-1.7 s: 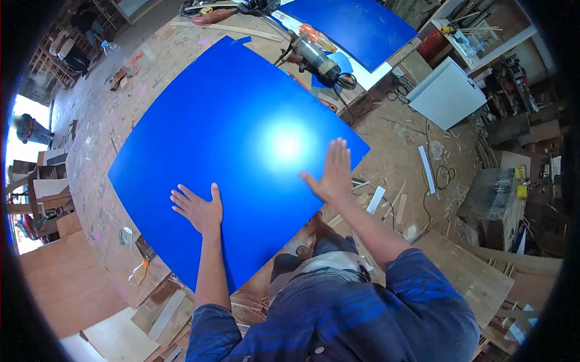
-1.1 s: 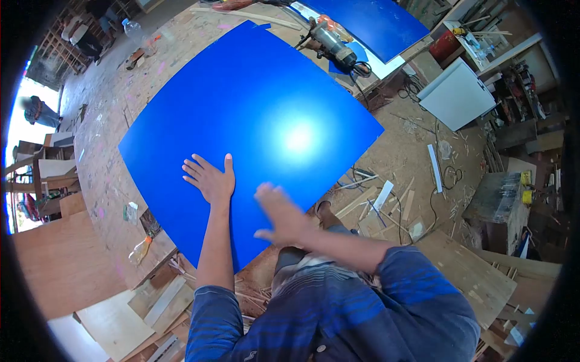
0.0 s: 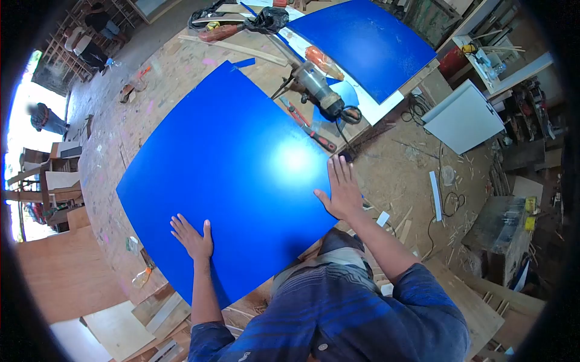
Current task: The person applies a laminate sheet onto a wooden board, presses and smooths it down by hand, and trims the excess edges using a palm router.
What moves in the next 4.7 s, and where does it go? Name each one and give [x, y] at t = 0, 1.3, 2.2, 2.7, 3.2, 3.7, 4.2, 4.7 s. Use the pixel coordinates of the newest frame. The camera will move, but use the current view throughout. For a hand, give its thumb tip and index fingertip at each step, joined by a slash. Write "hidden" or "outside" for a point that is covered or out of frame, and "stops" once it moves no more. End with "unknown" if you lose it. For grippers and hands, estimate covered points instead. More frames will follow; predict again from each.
palm router: [317, 89] [364, 69] [400, 339] outside outside [215, 352] [189, 336] [190, 336]
left hand: [206, 221]/[177, 215] [207, 220]/[177, 213] [309, 330]/[321, 317] outside outside [199, 283]/[189, 259] stops
right hand: [317, 190]/[333, 161] [391, 77]/[367, 58] [381, 324]/[408, 330] outside outside [218, 350]/[220, 347] [191, 333]/[196, 332] [188, 332]/[191, 333]

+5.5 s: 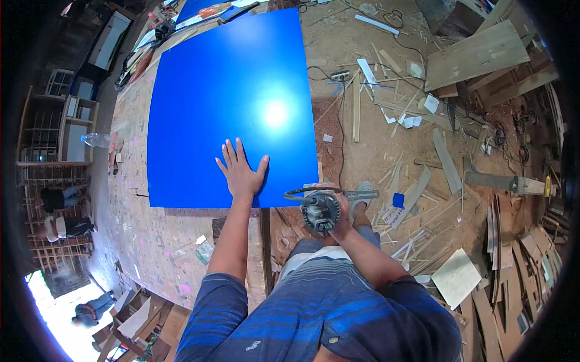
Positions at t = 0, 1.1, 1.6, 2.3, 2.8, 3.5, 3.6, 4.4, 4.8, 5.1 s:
palm router: [321, 209] [311, 115] [303, 63] [299, 34] [304, 37] outside outside outside [400, 23] [406, 38]
right hand: [309, 203]/[312, 194] [296, 127]/[311, 106] [294, 75]/[308, 60] [289, 43]/[302, 29] [289, 49]/[298, 29] [284, 3]/outside outside [342, 0]/outside [382, 28]/[392, 21] [384, 42]/[394, 33]

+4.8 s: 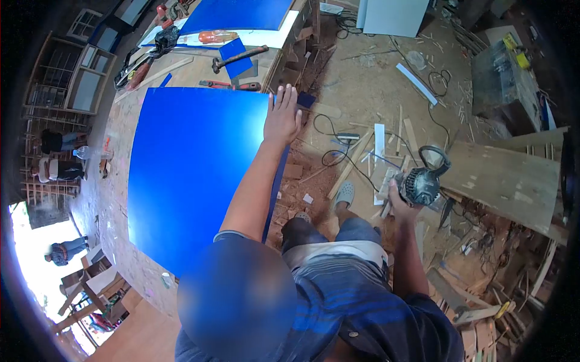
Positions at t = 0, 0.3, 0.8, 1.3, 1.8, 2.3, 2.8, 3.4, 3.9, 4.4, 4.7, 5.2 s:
palm router: [417, 186] [394, 236] [348, 291] [294, 334] [241, 337] [233, 330] [242, 300] [261, 222] [271, 184] [266, 185] [263, 179] [286, 131]
left hand: [301, 112]/[294, 89] [287, 207]/[283, 174] [253, 280]/[251, 264] [244, 314]/[245, 303] [216, 286]/[204, 272] [217, 286]/[204, 272] [218, 286]/[204, 270] [221, 287]/[205, 267] [241, 286]/[220, 257] [256, 257]/[244, 235] [263, 224]/[246, 198] [266, 218]/[251, 192]
right hand: [390, 184]/[410, 174] [366, 228]/[388, 219] [322, 284]/[338, 278] [277, 329]/[283, 324] [235, 334]/[237, 331] [231, 325]/[234, 323] [231, 296]/[238, 292] [242, 226]/[257, 214] [248, 191]/[267, 176] [246, 193]/[265, 176] [245, 190]/[268, 172] [263, 142]/[281, 121]

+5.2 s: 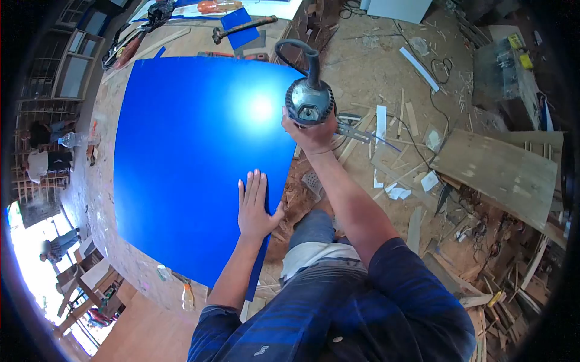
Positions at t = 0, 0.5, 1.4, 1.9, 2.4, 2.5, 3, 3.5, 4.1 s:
palm router: [310, 104] [324, 38] [394, 55] [376, 43] [342, 59] [342, 60] [328, 54] [301, 50] [241, 49]
left hand: [278, 204]/[262, 174] [278, 195]/[263, 163] [311, 86]/[299, 76] [255, 108]/[256, 118] [202, 97]/[169, 109] [201, 96]/[168, 108] unknown
right hand: [282, 116]/[304, 93] [298, 48]/[320, 34] [373, 62]/[372, 45] [365, 58]/[353, 43] [329, 70]/[313, 59] [326, 68]/[310, 61] [311, 58]/[297, 54] [279, 56]/[273, 56] [235, 68]/[225, 57]

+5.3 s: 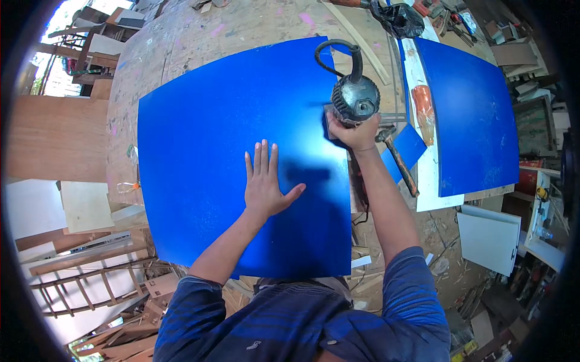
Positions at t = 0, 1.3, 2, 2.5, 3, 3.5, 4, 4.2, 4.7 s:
palm router: [354, 101] [322, 1] [458, 202] [445, 286] [429, 305] [410, 318] [373, 310] [366, 305] [361, 304]
left hand: [303, 185]/[272, 145] [305, 192]/[273, 146] [336, 140]/[339, 130] [351, 134]/[346, 128] [352, 227]/[356, 219] [354, 282]/[353, 278] [297, 186]/[279, 158] stops
right hand: [328, 117]/[343, 97] [307, 12]/[322, 0] [438, 190]/[465, 180] [433, 270]/[454, 267] [415, 295]/[441, 289] [390, 306]/[413, 301] [357, 301]/[371, 293] [356, 292]/[362, 286] [356, 291]/[358, 281]

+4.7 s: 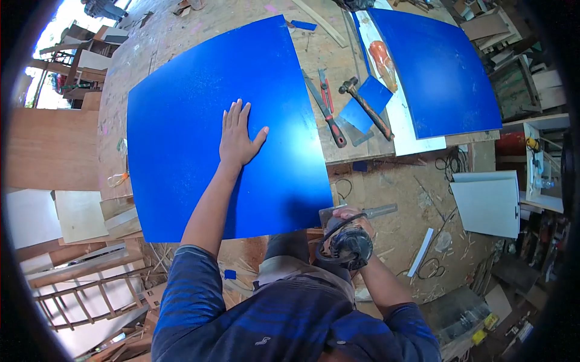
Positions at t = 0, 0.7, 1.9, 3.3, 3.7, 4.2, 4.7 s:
palm router: [350, 243] [319, 83] [336, 18] [444, 245] [429, 130] [399, 88] [395, 95]
left hand: [265, 128]/[247, 103] [264, 128]/[245, 99] [262, 126]/[245, 99] [240, 258]/[243, 254] [185, 230]/[193, 222] [179, 224]/[190, 215] [185, 234]/[184, 237]
right hand: [340, 227]/[340, 214] [305, 92]/[308, 73] [350, 8]/[328, 5] [443, 239]/[449, 229] [436, 112]/[431, 110] [408, 72]/[402, 72] [410, 83]/[397, 80]

